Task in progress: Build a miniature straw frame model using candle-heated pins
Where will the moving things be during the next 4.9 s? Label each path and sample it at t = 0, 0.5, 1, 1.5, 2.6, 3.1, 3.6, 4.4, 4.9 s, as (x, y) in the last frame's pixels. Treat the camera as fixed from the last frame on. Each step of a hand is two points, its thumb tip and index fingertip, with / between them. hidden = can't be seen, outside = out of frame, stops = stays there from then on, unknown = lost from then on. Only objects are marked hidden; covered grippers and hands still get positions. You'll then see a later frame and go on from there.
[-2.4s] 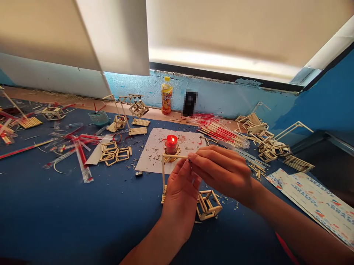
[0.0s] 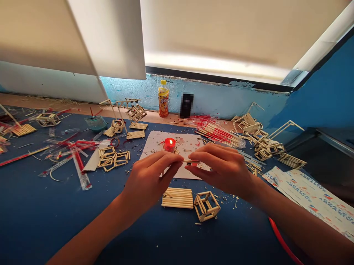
wooden stick cube frame: (207, 206) (207, 206) (207, 206) (207, 206) (190, 189) (193, 185) (185, 176) (193, 182) (191, 189)

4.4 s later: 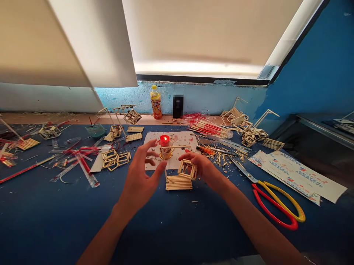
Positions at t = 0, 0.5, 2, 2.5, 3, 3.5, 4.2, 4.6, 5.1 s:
wooden stick platform with L-shaped arm: (178, 183) (176, 183) (231, 218) (221, 215) (217, 208) (194, 178) (185, 166) (183, 165) (180, 168)
wooden stick cube frame: (188, 170) (187, 177) (244, 201) (237, 205) (232, 200) (206, 173) (195, 161) (199, 154) (189, 160)
left hand: (166, 161)/(160, 142) (168, 186)/(168, 182) (212, 206)/(214, 201) (205, 205)/(213, 210) (196, 196)/(201, 202) (200, 176)/(198, 169) (191, 166)/(193, 165) (187, 167)/(189, 164) (187, 165)/(187, 161)
right hand: (187, 160)/(178, 161) (177, 182)/(179, 180) (241, 180)/(218, 193) (238, 187)/(220, 195) (231, 181)/(209, 190) (194, 165)/(194, 167) (186, 149)/(182, 154) (195, 139)/(190, 147) (194, 146)/(187, 152)

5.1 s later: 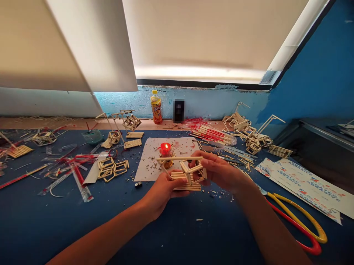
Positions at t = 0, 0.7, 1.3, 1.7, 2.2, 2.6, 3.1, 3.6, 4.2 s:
wooden stick platform with L-shaped arm: (184, 181) (188, 185) stops
left hand: (192, 178)/(191, 172) (192, 182)/(191, 179) stops
right hand: (200, 159)/(191, 164) (197, 158)/(192, 164) (198, 159)/(194, 165) (198, 159)/(197, 167) (199, 159)/(196, 167) (198, 161)/(196, 167) (192, 171)/(191, 167) (196, 167)/(191, 164) (196, 170)/(190, 158)

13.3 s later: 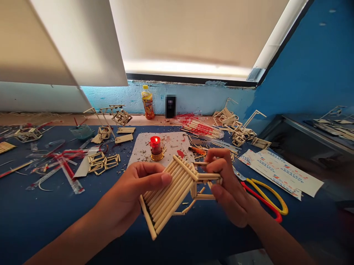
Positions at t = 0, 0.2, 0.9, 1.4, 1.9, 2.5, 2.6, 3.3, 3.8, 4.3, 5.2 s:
wooden stick platform with L-shaped arm: (169, 195) (167, 188) (166, 178) (150, 178) (123, 191) (135, 193) (138, 192) (136, 181) (136, 189) (162, 182) (168, 183)
wooden stick cube frame: (204, 183) (196, 184) (191, 191) (191, 190) (185, 195) (186, 197) (187, 196) (181, 186) (172, 191) (173, 185) (189, 174)
left hand: (177, 177)/(172, 184) (174, 171)/(169, 178) (173, 162)/(179, 167) (156, 161)/(154, 166) (137, 170)/(131, 175) (147, 173)/(137, 183) (145, 173)/(139, 182) (143, 168)/(141, 170) (143, 174)/(139, 178) (167, 168)/(164, 175) (175, 168)/(170, 174)
right hand: (210, 185)/(205, 180) (203, 186)/(201, 184) (193, 195)/(188, 185) (206, 191)/(192, 176) (207, 201)/(200, 202) (201, 200)/(200, 205) (201, 200)/(201, 204) (195, 192)/(194, 195) (192, 187)/(191, 194) (189, 182)/(190, 166) (194, 172)/(195, 174)

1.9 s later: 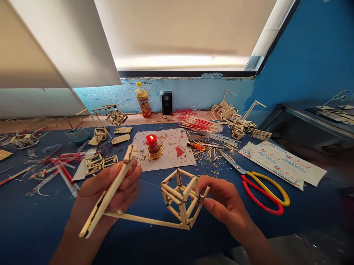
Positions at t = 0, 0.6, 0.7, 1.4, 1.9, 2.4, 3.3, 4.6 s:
wooden stick platform with L-shaped arm: (113, 195) (129, 195) (132, 194) (131, 183) (131, 191) (156, 182) (162, 184) (179, 195)
wooden stick cube frame: (181, 194) (184, 195) (184, 194) (179, 184) (169, 189) (168, 185) (184, 172) (201, 202)
left hand: (127, 172)/(121, 177) (139, 175)/(131, 185) (138, 174)/(133, 183) (136, 169)/(135, 171) (137, 175)/(133, 179) (161, 168)/(159, 174) (168, 168)/(164, 174) (163, 196)/(171, 191)
right hand: (203, 199)/(197, 200) (199, 198)/(198, 202) (199, 197)/(199, 201) (193, 190)/(192, 192) (189, 185)/(189, 192) (186, 180)/(187, 164) (189, 170)/(190, 172) (182, 180)/(193, 199)

